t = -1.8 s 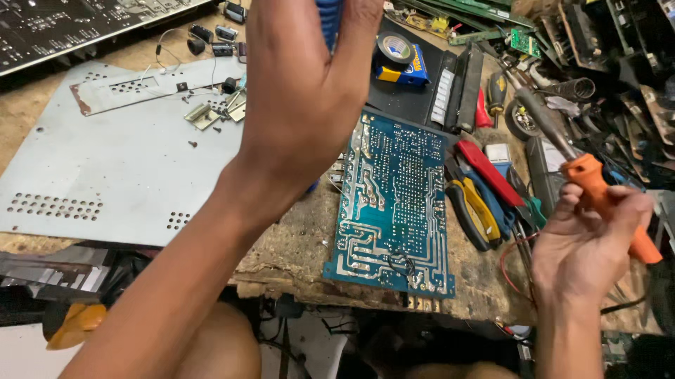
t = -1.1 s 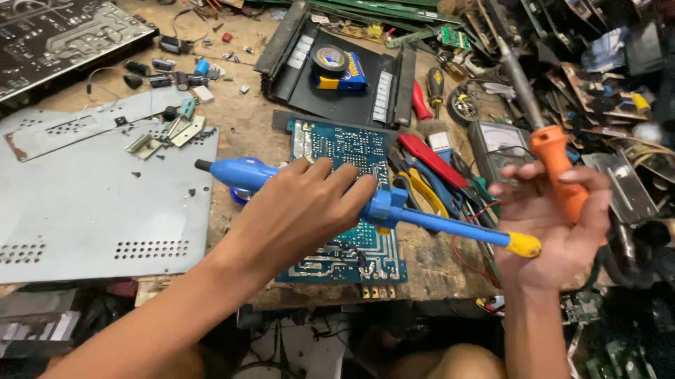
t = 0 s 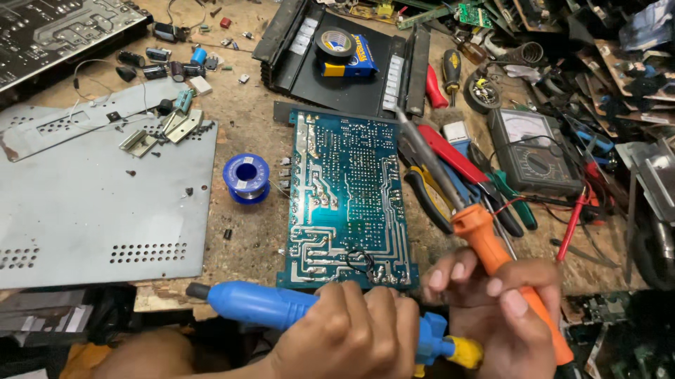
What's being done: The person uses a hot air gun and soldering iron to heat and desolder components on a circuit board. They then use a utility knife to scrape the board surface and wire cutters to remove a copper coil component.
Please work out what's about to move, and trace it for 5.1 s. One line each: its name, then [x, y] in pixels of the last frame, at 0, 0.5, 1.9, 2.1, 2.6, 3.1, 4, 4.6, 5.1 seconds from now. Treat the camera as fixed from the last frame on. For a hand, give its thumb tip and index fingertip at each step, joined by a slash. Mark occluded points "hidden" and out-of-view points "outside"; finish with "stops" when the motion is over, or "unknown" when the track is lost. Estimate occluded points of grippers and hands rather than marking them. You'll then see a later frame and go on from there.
blue desoldering pump: [353, 321] [355, 204] [177, 41] [176, 44] [177, 51] [186, 56] [193, 57] [202, 61] [205, 61]
orange-handled soldering iron: [474, 223] [667, 196] [405, 197] [403, 198] [406, 198] [408, 196] [412, 193] [407, 200] [398, 207]
left hand: [401, 293]/[381, 328] [413, 234]/[362, 206] [189, 35]/[229, 54] [187, 38]/[231, 54] [192, 44]/[231, 58] [198, 47]/[233, 59] [205, 45]/[239, 61] [214, 46]/[245, 64] [218, 45]/[249, 66]
right hand: [510, 299]/[497, 292] outside/[645, 208] [437, 215]/[440, 205] [436, 216]/[438, 206] [438, 218]/[442, 206] [442, 211]/[445, 204] [445, 206]/[452, 201] [439, 219]/[444, 210] [428, 233]/[434, 226]

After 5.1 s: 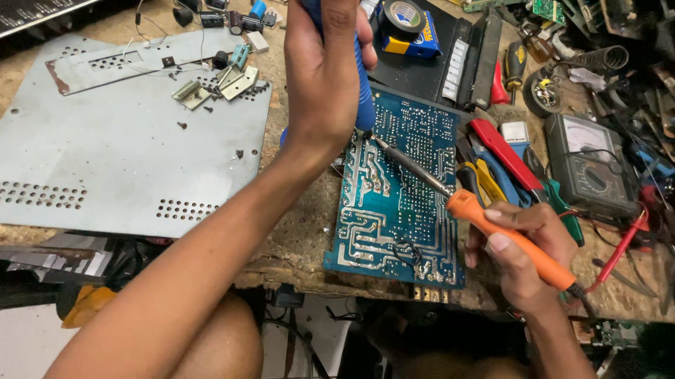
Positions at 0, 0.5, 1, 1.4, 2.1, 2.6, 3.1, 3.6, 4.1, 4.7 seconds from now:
blue desoldering pump: [313, 11] [318, 8] [322, 2] outside outside [383, 92] [380, 207] [404, 261] [450, 159] outside
orange-handled soldering iron: [463, 204] [461, 204] [461, 205] [462, 206] [492, 198] [674, 170] [627, 163] [604, 200] outside [559, 167]
left hand: outside/[352, 24] outside/[354, 21] outside/[361, 23] outside/[388, 3] outside [399, 113]/[389, 89] [402, 205]/[375, 206] [456, 252]/[442, 273] [474, 158]/[456, 159] outside
right hand: [496, 236]/[500, 230] [491, 237]/[493, 227] [490, 236]/[492, 229] [491, 238]/[491, 230] [529, 230]/[526, 214] outside outside/[635, 201] [638, 280]/[618, 253] outside [491, 224]/[544, 205]

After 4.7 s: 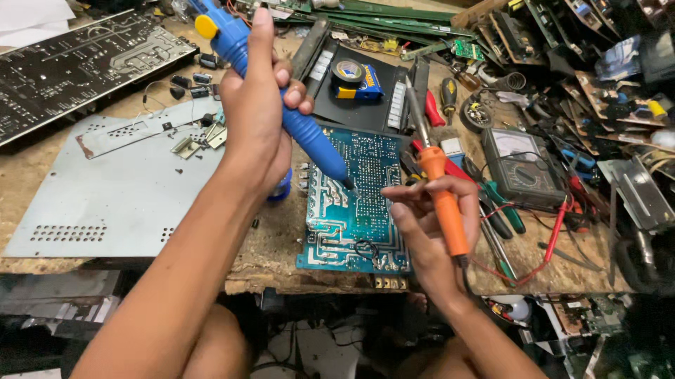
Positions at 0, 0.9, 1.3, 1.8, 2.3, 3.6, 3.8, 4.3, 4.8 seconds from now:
blue desoldering pump: [253, 72] [221, 75] [216, 74] [209, 65] [177, 66] [167, 64] [165, 63] [221, 60] [241, 64]
orange-handled soldering iron: [432, 161] [433, 153] [480, 116] [422, 135] [343, 108] [405, 96] [450, 104] [429, 126] [425, 173]
left hand: [265, 15]/[268, 66] [217, 15]/[240, 70] [214, 21]/[231, 75] [223, 30]/[241, 61] [183, 22]/[216, 65] [169, 18]/[206, 66] [173, 22]/[214, 68] [233, 32]/[250, 58] [243, 49]/[267, 61]
right hand: [398, 208]/[431, 189] [395, 194]/[435, 176] [455, 141]/[480, 138] [398, 170]/[420, 159] [329, 159]/[338, 136] [373, 151]/[399, 122] [449, 167]/[471, 129] [447, 157]/[444, 147] [458, 180]/[447, 176]

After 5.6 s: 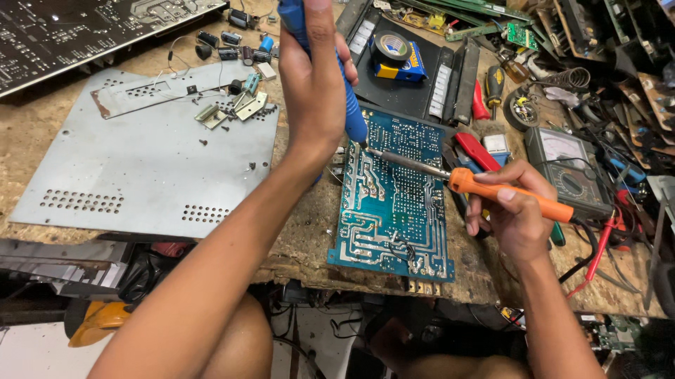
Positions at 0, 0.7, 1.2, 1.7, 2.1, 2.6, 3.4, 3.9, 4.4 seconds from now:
blue desoldering pump: [302, 32] [305, 33] [303, 33] [302, 33] [306, 34] [312, 35] [325, 39] [326, 44] [317, 34]
orange-handled soldering iron: [462, 180] [460, 181] [463, 175] [462, 180] [462, 180] [460, 181] [460, 182] [460, 182] [487, 175]
left hand: [315, 7]/[331, 36] [324, 10]/[340, 33] [322, 12]/[338, 35] [322, 12]/[335, 34] [323, 16]/[340, 34] [333, 16]/[345, 43] [348, 19]/[356, 40] [347, 25]/[355, 52] [334, 13]/[348, 38]
right hand: [499, 194]/[482, 188] [496, 196]/[480, 190] [502, 185]/[484, 182] [499, 189]/[487, 188] [499, 191]/[487, 189] [495, 193]/[481, 189] [494, 194]/[482, 188] [494, 195]/[482, 190] [526, 190]/[509, 182]

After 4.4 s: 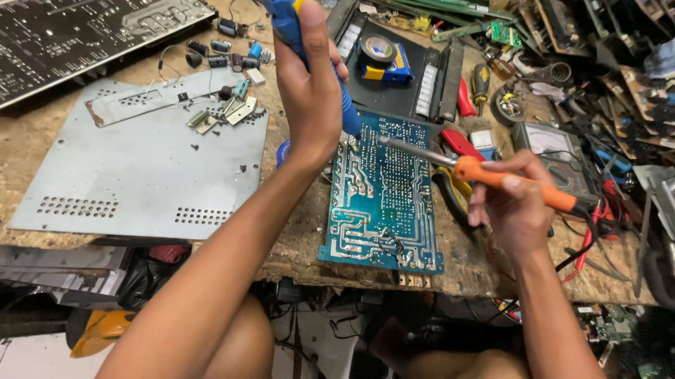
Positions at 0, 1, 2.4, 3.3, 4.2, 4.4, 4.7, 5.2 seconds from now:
blue desoldering pump: [293, 37] [382, 179] [385, 90] [272, 23] [272, 32] [270, 32] [266, 30] [272, 34]
orange-handled soldering iron: [468, 168] [593, 128] [612, 146] [444, 183] [443, 183] [444, 187] [442, 184] [443, 182]
left hand: [305, 17]/[324, 40] [399, 174]/[380, 179] [452, 134]/[392, 133] [286, 3]/[311, 39] [286, 9]/[310, 49] [286, 12]/[308, 42] [279, 11]/[302, 40] [285, 17]/[309, 45]
right hand: [506, 181]/[490, 174] [622, 173]/[607, 158] [640, 188]/[623, 173] [472, 197]/[470, 191] [471, 195]/[471, 192] [471, 203]/[472, 198] [469, 200]/[469, 195] [472, 193]/[469, 189]

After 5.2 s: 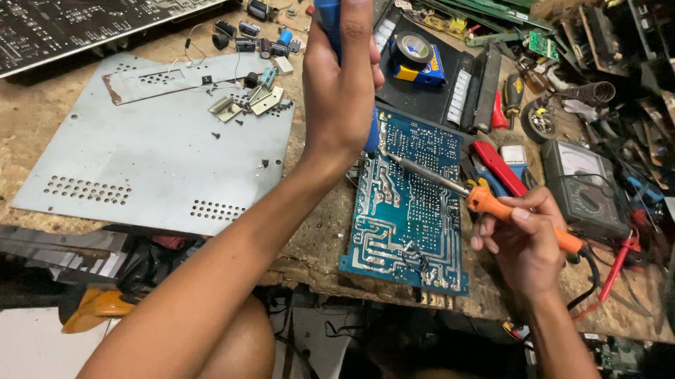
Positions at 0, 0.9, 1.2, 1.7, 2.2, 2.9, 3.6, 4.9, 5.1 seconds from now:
blue desoldering pump: [331, 23] [334, 22] [337, 29] [336, 26] [343, 29] [351, 33] [342, 35] [418, 206] [408, 228]
orange-handled soldering iron: [481, 200] [473, 207] [463, 216] [460, 217] [454, 222] [456, 221] [454, 223] [662, 187] [631, 188]
left hand: [354, 4]/[367, 39] [362, 6]/[370, 38] [364, 12]/[369, 39] [362, 10]/[369, 45] [369, 13]/[373, 40] [375, 21]/[383, 47] [366, 23]/[369, 38] [433, 192]/[415, 206] [425, 216]/[406, 226]
right hand: [514, 216]/[509, 211] [501, 228]/[503, 225] [488, 242]/[488, 235] [484, 245]/[483, 233] [473, 254]/[472, 241] [473, 253]/[474, 240] [471, 255]/[473, 244] outside outside/[649, 215]

